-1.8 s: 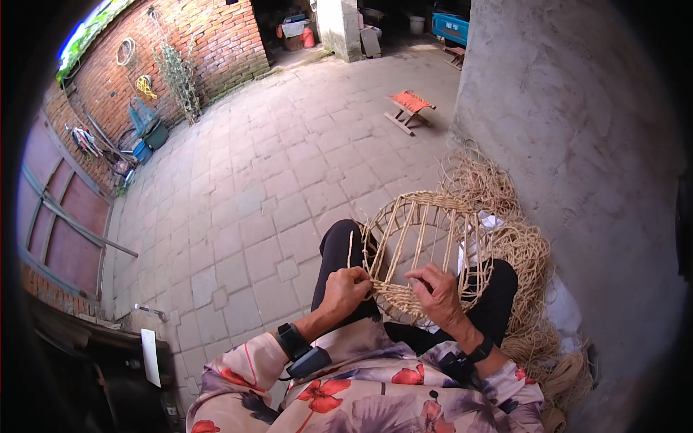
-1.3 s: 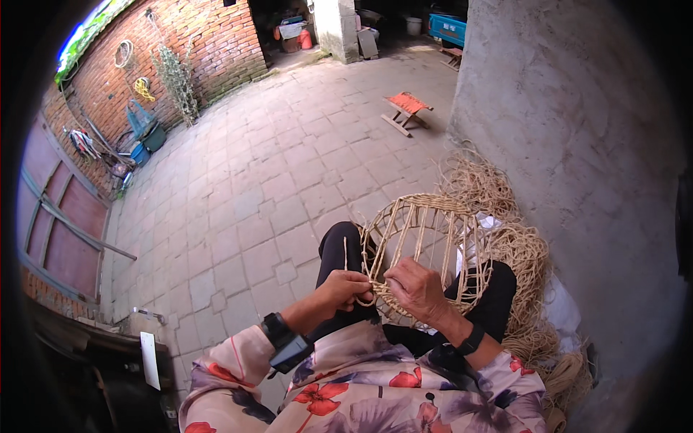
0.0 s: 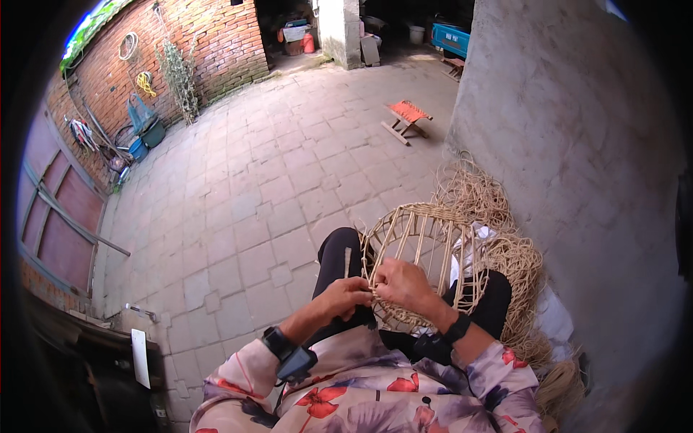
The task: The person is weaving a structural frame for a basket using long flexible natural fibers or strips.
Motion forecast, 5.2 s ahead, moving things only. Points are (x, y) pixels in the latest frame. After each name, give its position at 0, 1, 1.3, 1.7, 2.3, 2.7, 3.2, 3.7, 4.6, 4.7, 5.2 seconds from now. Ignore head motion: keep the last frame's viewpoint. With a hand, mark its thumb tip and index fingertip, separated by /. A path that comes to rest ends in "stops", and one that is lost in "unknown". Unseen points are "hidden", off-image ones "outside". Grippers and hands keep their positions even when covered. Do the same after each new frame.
left hand: (366, 295)/(367, 286) (367, 284)/(366, 281) (372, 284)/(374, 281) (374, 287)/(376, 287) (374, 288)/(376, 289) (371, 273)/(377, 266) (389, 286)/(388, 283) (393, 290)/(389, 285) (394, 290)/(389, 290) (394, 290)/(389, 290) (422, 297)/(418, 293)
right hand: (382, 287)/(382, 284) (401, 283)/(406, 281) (396, 291)/(405, 288) (406, 284)/(411, 283) (404, 288)/(413, 287) (433, 307)/(442, 310) (443, 286)/(449, 280) (416, 253)/(412, 257) (434, 284)/(429, 275) (442, 289)/(437, 286) (455, 274)/(451, 283)

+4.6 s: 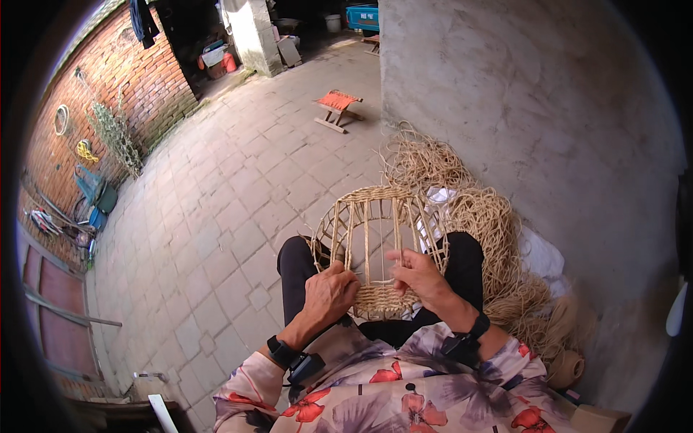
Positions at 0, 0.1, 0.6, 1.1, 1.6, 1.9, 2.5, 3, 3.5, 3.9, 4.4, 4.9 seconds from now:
woven basket frame: (379, 250) (380, 250) (379, 250) (378, 248) (375, 248) (380, 251) (390, 250) (384, 246) (395, 237) (392, 243) stops
large tangled bundle of straw cord: (485, 229) (485, 229) (485, 229) (485, 229) (485, 229) (485, 229) (485, 229) (488, 236) (486, 235) (486, 233) (515, 227) (527, 229)
left hand: (355, 284)/(352, 285) (355, 284)/(351, 285) (386, 282)/(381, 280) (388, 282)/(383, 281) (380, 282)/(377, 280) (380, 282)/(378, 279) (397, 283)/(396, 281) (387, 286)/(385, 285) (401, 283)/(397, 286) (398, 283)/(393, 285) (393, 284)/(389, 286) (402, 284)/(396, 286)
right hand: (393, 266)/(387, 259) (403, 269)/(399, 267) (411, 251)/(410, 260) (390, 260)/(388, 253) (419, 275)/(418, 272) (419, 276)/(422, 277) (441, 273)/(440, 275) (486, 285)/(484, 289) (469, 276)/(475, 273) (447, 291)/(449, 294) (466, 255)/(470, 252) (506, 317)/(508, 319)

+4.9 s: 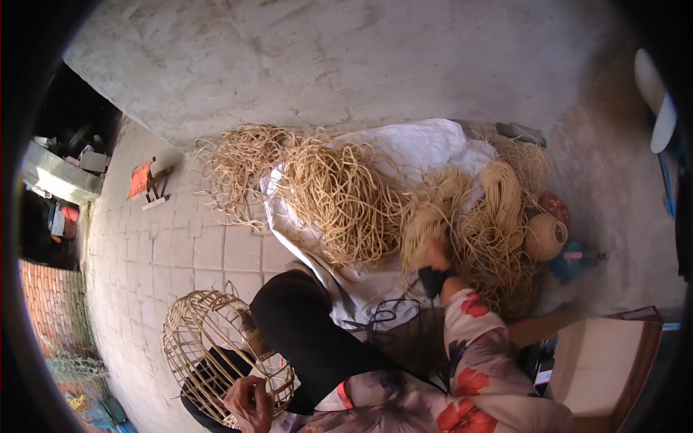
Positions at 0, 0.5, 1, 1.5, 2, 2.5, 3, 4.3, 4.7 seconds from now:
small coiled hank of straw cord: (431, 214) (521, 179) (508, 190) stops
long strand of straw cord: hidden hidden hidden hidden hidden (293, 374) (224, 300) (173, 378) (178, 330)
left hand: (266, 379)/(265, 381) (261, 381)/(262, 384) (264, 385)/(262, 387) (263, 384)/(260, 382) (217, 416)/(202, 407) outside (135, 429)/(136, 424) (119, 413)/(128, 415) (107, 394)/(111, 395)
right hand: (441, 237)/(444, 235) (551, 218)/(555, 219) (388, 201)/(386, 199) (371, 216)/(375, 218) unknown

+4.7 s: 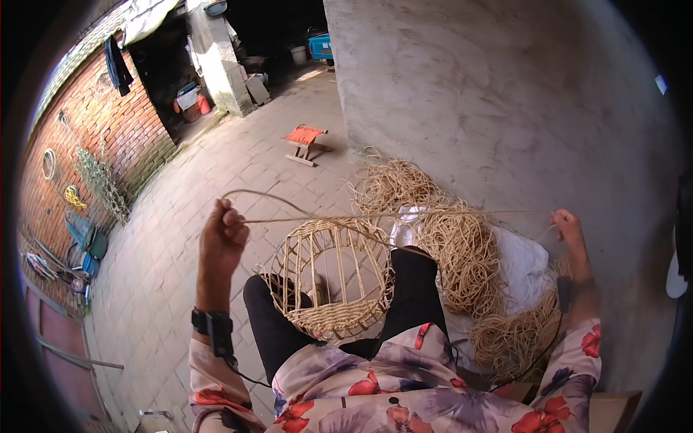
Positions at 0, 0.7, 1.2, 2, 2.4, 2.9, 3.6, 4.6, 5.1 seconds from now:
long strand of straw cord: (379, 216) (357, 254) (343, 245) (382, 263) (378, 323) (375, 321) (375, 304) (373, 319) (373, 327)
left hand: (217, 200)/(224, 205) (288, 229)/(300, 237) (195, 250)/(199, 246) (393, 346)/(397, 351) (381, 336)/(373, 325) (372, 318)/(367, 317) outside/(370, 429) (365, 316)/(367, 335) (367, 329)/(368, 343)
right hand: (556, 214)/(553, 222) (401, 234)/(395, 216) (527, 229)/(528, 228) (389, 264)/(388, 259) (386, 340)/(388, 332) (378, 331)/(376, 318) (383, 304)/(374, 306) (380, 323)/(376, 318) (380, 330)/(380, 326)

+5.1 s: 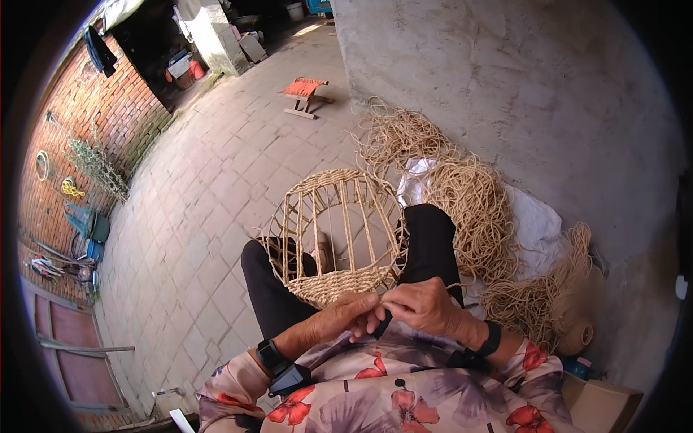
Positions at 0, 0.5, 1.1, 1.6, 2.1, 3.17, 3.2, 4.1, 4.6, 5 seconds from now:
woven basket frame: (337, 238) (337, 238) (339, 236) (338, 236) (342, 236) (352, 231) (346, 232) (333, 240) stops
long strand of straw cord: (381, 298) (391, 293) (400, 256) (398, 255) (391, 242) (396, 306) (382, 311) (383, 257) stops
left hand: (375, 300)/(376, 315) (385, 298)/(380, 291) (383, 264)/(389, 255) (385, 264)/(390, 257) (377, 246)/(378, 240) (380, 267)/(375, 262) (376, 268)/(372, 264) stops
right hand: (389, 302)/(389, 298) (398, 296)/(397, 294) (401, 263)/(405, 263) (396, 263)/(403, 263) (399, 253)/(400, 242) outside (492, 418)/(431, 416) (384, 254)/(389, 264) (386, 260)/(385, 264) (385, 262)/(383, 262)

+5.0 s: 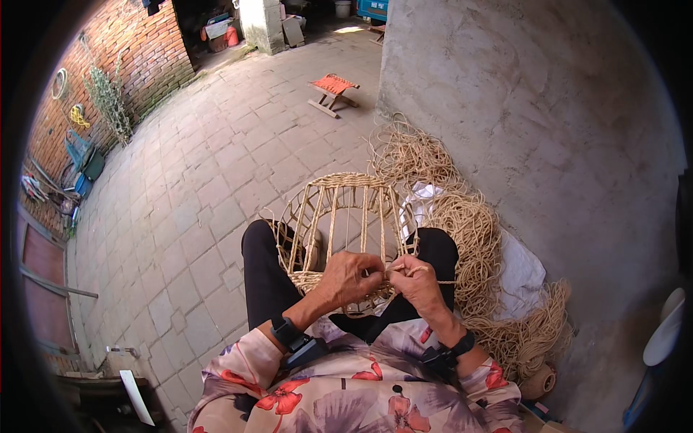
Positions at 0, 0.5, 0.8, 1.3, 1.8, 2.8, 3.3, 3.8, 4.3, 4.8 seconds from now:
left hand: (379, 276)/(378, 272) (377, 272)/(378, 268) (372, 265)/(369, 262) (370, 262)/(369, 265) (374, 264)/(373, 267) (374, 267)/(373, 262) (376, 264)/(375, 264) (374, 263)/(375, 265) (374, 267)/(374, 262) (383, 274)/(381, 264)
right hand: (389, 274)/(387, 273) (390, 275)/(391, 274) (396, 271)/(391, 263) (400, 264)/(396, 262) (391, 274)/(388, 264) (387, 269)/(389, 264) (384, 268)/(389, 264) (390, 264)/(390, 258) (388, 257)/(396, 260) (394, 252)/(393, 271)

